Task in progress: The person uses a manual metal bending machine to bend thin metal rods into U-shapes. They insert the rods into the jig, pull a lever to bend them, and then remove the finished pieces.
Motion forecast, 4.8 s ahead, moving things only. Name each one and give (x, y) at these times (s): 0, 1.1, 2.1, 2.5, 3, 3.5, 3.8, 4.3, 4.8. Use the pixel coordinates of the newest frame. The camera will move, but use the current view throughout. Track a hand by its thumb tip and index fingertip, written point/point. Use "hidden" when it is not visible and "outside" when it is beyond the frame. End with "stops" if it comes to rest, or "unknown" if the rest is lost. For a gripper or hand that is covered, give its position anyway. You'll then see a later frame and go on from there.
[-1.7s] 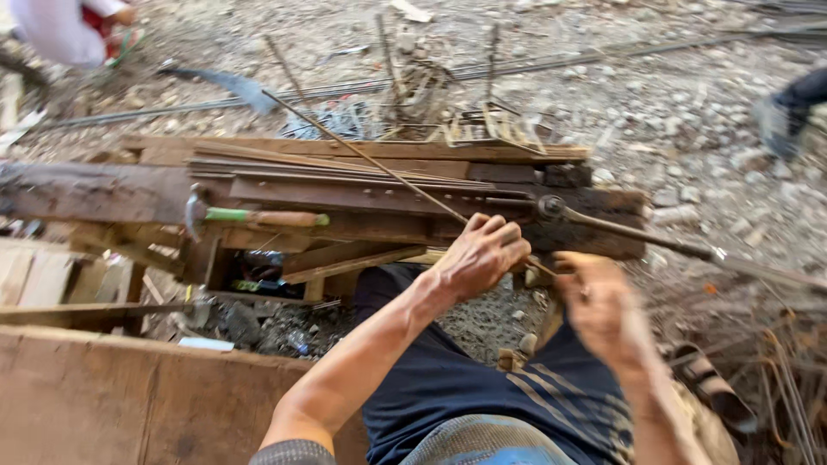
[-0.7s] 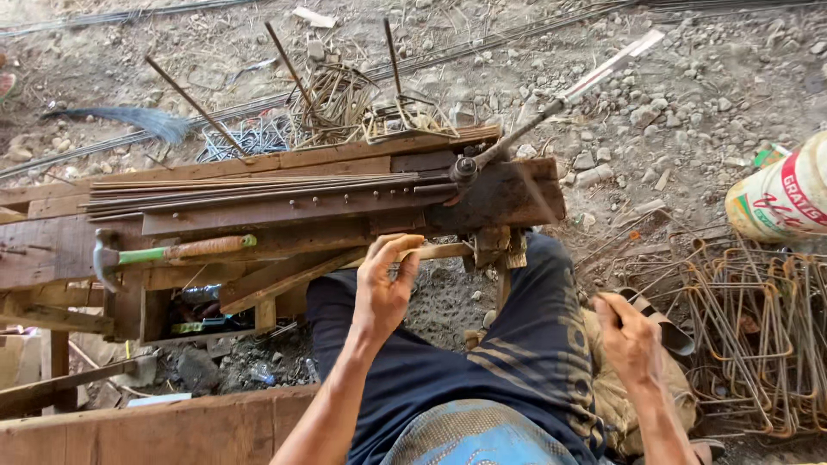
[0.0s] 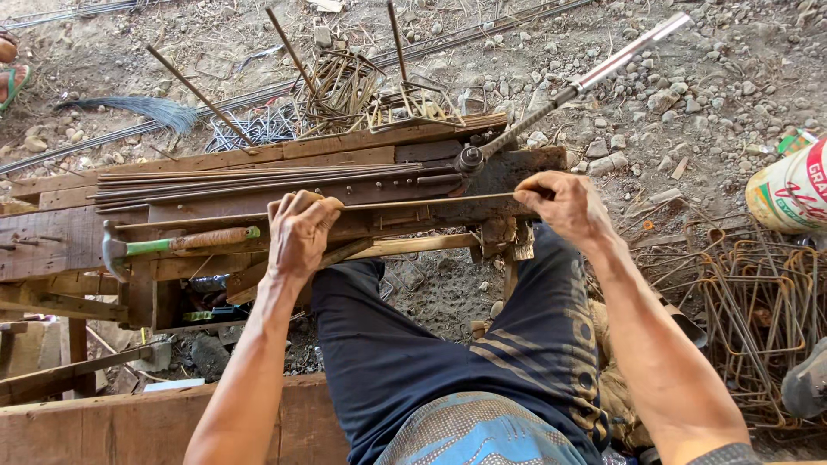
thin metal rod: (368, 207) (313, 188) stops
long metal bender lever: (575, 89) (575, 89) (560, 79) (559, 75) (556, 93) (580, 86) (584, 89) (624, 119) (641, 256)
left hand: (340, 210)/(340, 208) (309, 191)/(306, 181) (308, 193)/(305, 183) (306, 184)/(308, 184) (299, 187)/(305, 184) (305, 193)/(304, 190) (301, 190)/(303, 191) (299, 196)/(300, 194) (311, 194)/(308, 181)
right hand: (518, 192)/(517, 194) (484, 172)/(487, 172) (524, 128)/(520, 119) (532, 114)/(524, 107) (573, 120)/(552, 101) (588, 100)/(594, 102) (595, 113)/(596, 107) (628, 127)/(637, 136) (614, 252)/(651, 268)

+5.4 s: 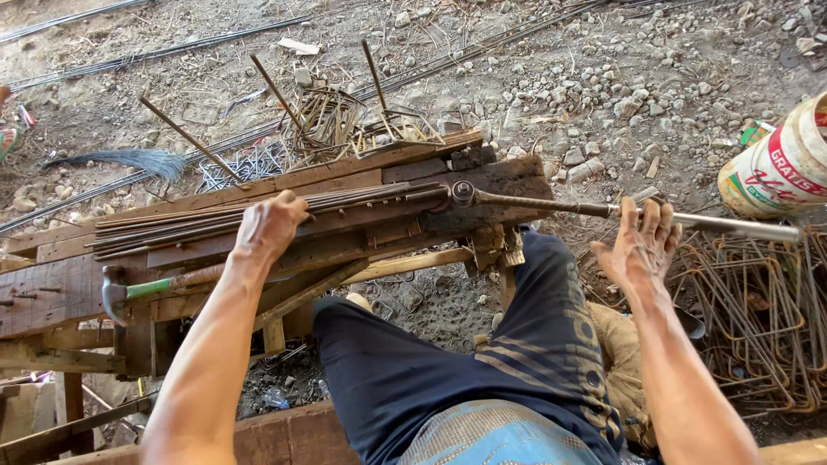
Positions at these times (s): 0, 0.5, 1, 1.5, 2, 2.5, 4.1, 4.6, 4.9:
thin metal rod: (310, 209) (287, 219) (294, 208) (507, 81) (525, 153) (534, 190) (460, 179) (464, 191) (463, 202)
long metal bender lever: (612, 212) (582, 128) (553, 103) (553, 103) (553, 103) (553, 103) (535, 98) (555, 105) (595, 146)
left hand: (305, 213)/(297, 216) (294, 221)/(306, 218) (299, 207)/(305, 206) (501, 144)/(515, 117) (440, 275)/(444, 258) (308, 240)/(307, 226) (343, 225)/(335, 207) (343, 232)/(335, 211) (345, 232)/(335, 209)
right hand: (594, 245)/(629, 197) (597, 175)/(608, 143) (578, 180)/(596, 140) (494, 245)/(484, 208) (619, 232)/(616, 225) (555, 196)/(550, 190) (551, 117)/(534, 101) (568, 120)/(560, 111) (586, 150)/(605, 166)

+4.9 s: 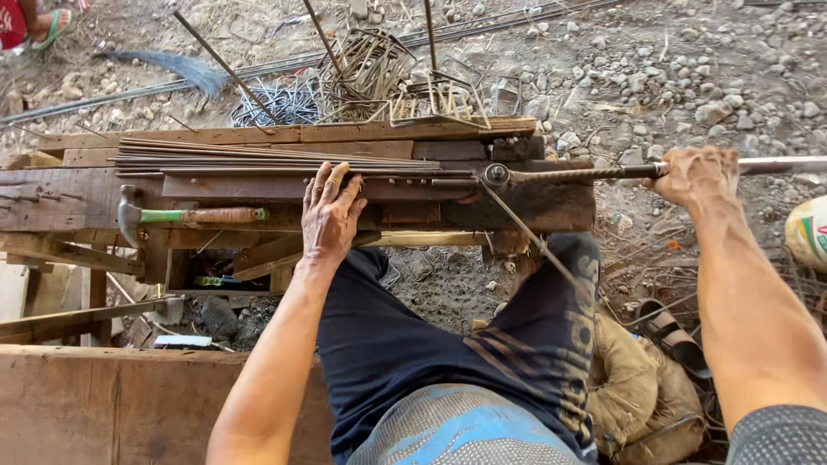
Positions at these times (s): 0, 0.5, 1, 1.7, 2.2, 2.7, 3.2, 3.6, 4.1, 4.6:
thin metal rod: (494, 196) (486, 241) (471, 266) (487, 254) (475, 315) (437, 192) (414, 192) (421, 186) (496, 186) (524, 147)
long metal bender lever: (659, 169) (663, 243) (658, 270) (662, 251) (663, 235) (665, 256) (604, 102) stops
left hand: (363, 202)/(357, 175) (519, 387)/(523, 376) (463, 419)/(475, 413) (506, 431)/(502, 420) (496, 423)/(512, 409) outside/(546, 447) (510, 403)/(510, 402) (509, 398)/(511, 395) (373, 193)/(360, 146) (423, 151)/(429, 175)
right hand: (648, 164)/(664, 186) (637, 232)/(672, 242) (633, 257)/(664, 263) (637, 247)/(672, 261) (639, 236)/(669, 246) (622, 256)/(643, 223) (466, 337)/(456, 322) (473, 329)/(463, 317) (619, 245)/(615, 241) (641, 149)/(643, 141)

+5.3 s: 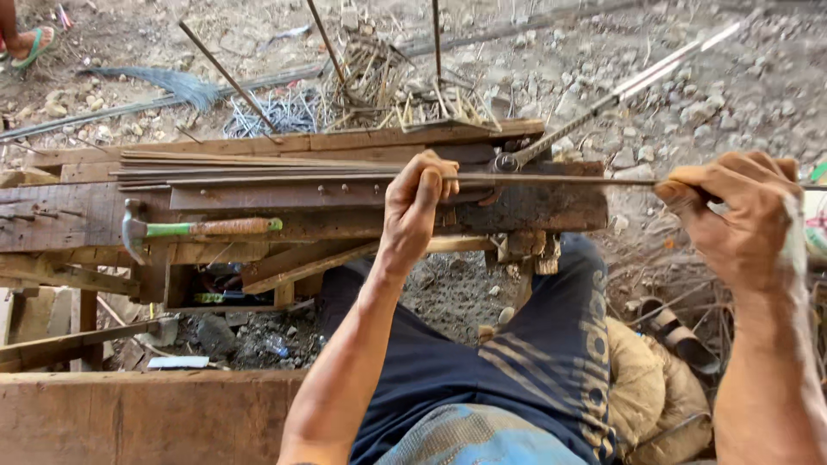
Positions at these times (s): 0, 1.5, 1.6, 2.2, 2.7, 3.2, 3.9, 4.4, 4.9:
thin metal rod: (523, 178) (485, 172) (483, 176) (478, 178) (470, 182) (475, 178) (473, 178) (471, 180) (478, 185)
long metal bender lever: (616, 96) (616, 96) (616, 96) (616, 82) (626, 93) (661, 150) (671, 242) (665, 261) (671, 256)
left hand: (433, 170)/(452, 183) (437, 237)/(431, 205) (434, 239)/(431, 209) (441, 244)/(432, 215) (437, 250)/(427, 217) (436, 242)/(429, 211) (435, 256)/(429, 213) (440, 252)/(428, 217) (441, 270)/(428, 230)
right hand: (661, 184)/(669, 177) (574, 172)/(580, 177) (570, 171)/(578, 182) (588, 121)/(575, 104) (611, 115)/(625, 120) (635, 153)/(657, 172) (636, 239)/(656, 251) (637, 256)/(652, 267) (574, 289)/(582, 241)

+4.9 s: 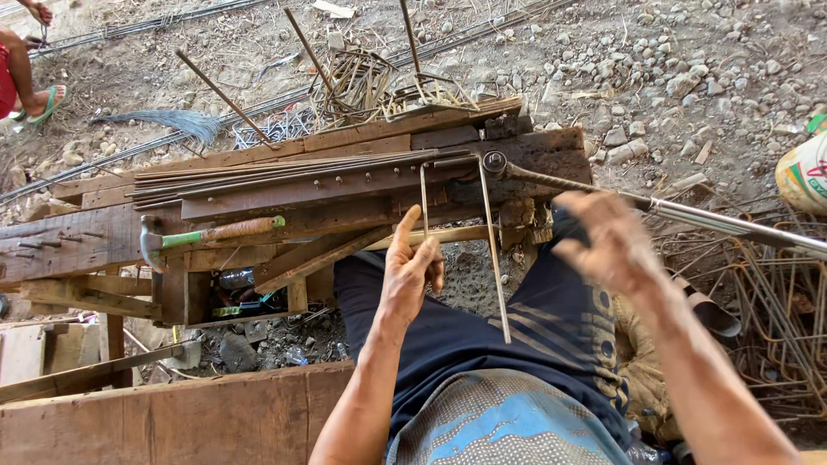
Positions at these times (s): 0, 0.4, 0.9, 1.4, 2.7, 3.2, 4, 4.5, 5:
thin metal rod: (457, 159) (450, 155) (445, 148) (451, 214) (419, 179) (420, 178) (422, 189) (416, 189) (423, 186)
long metal bender lever: (653, 205) (653, 205) (653, 205) (653, 205) (653, 205) (653, 205) (597, 83) (623, 100) (641, 133)
left hand: (432, 241)/(418, 209) (415, 182)/(435, 195) (411, 167)/(425, 183) (386, 230)/(399, 216) (367, 197)/(369, 181) (366, 196)/(364, 177) (374, 206)/(361, 186) (371, 205)/(358, 183) (470, 219)/(465, 216)
right hand: (560, 246)/(562, 201) (496, 211)/(491, 201) (502, 180)/(496, 180) (608, 162)/(582, 166) (523, 139)/(520, 156) (529, 146)/(532, 172) (604, 82)/(614, 87) (626, 105)/(640, 110) (636, 141)/(661, 150)

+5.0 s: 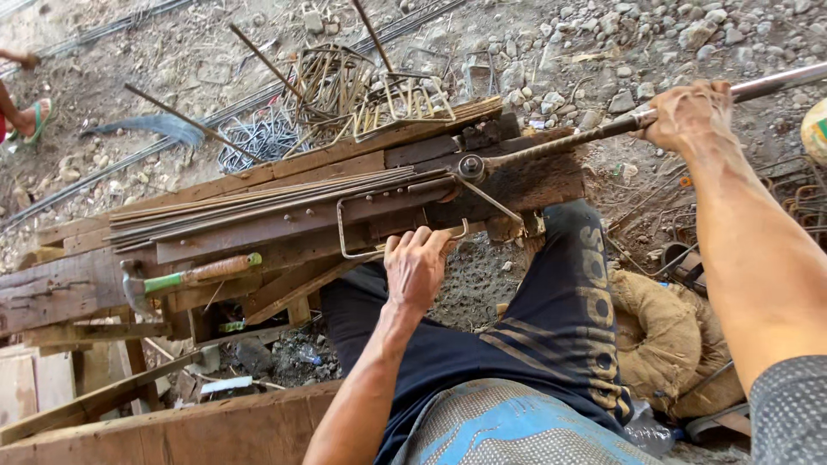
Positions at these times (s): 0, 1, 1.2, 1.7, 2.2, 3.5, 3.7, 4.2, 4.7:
thin metal rod: (401, 211) (403, 217) (403, 216) (403, 213) (401, 213) (395, 208) (355, 88) (432, 232) (432, 238)
long metal bender lever: (643, 118) (653, 255) (661, 234) (658, 219) (645, 237) (641, 198) (636, 193) (639, 192) (644, 168)
left hand: (454, 242)/(449, 238) (455, 234)/(456, 228) (458, 237)/(461, 227) (463, 238)/(463, 228) (464, 234)/(460, 230) (361, 221)/(353, 219) (300, 184)/(313, 170) (473, 299)/(456, 263) (479, 293)/(453, 248)
right hand: (638, 126)/(667, 134) (641, 239)/(672, 248) (643, 222)/(672, 230) (641, 217)/(668, 217) (656, 234)/(665, 245) (650, 205)/(671, 211) (648, 203)/(671, 206) (650, 199)/(671, 202) (662, 173)/(679, 183)

